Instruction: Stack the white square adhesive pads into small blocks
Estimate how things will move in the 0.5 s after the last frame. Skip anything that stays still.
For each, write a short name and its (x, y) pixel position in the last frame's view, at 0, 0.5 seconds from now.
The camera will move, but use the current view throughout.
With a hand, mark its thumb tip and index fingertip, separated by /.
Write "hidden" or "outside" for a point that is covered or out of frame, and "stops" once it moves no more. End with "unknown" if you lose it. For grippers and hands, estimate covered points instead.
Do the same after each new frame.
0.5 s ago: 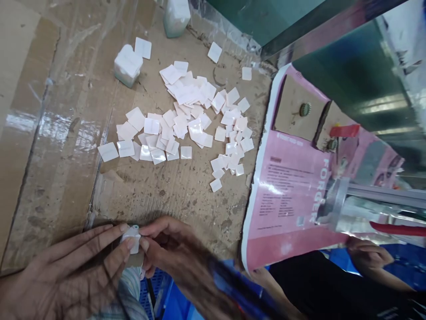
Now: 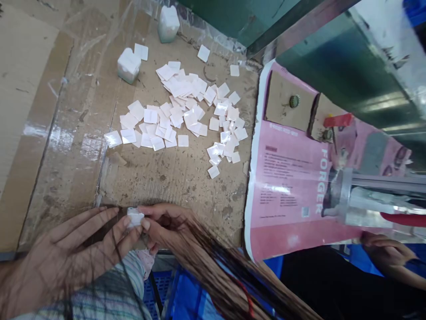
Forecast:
right hand: (131, 236)/(135, 211) (135, 244)/(141, 212)

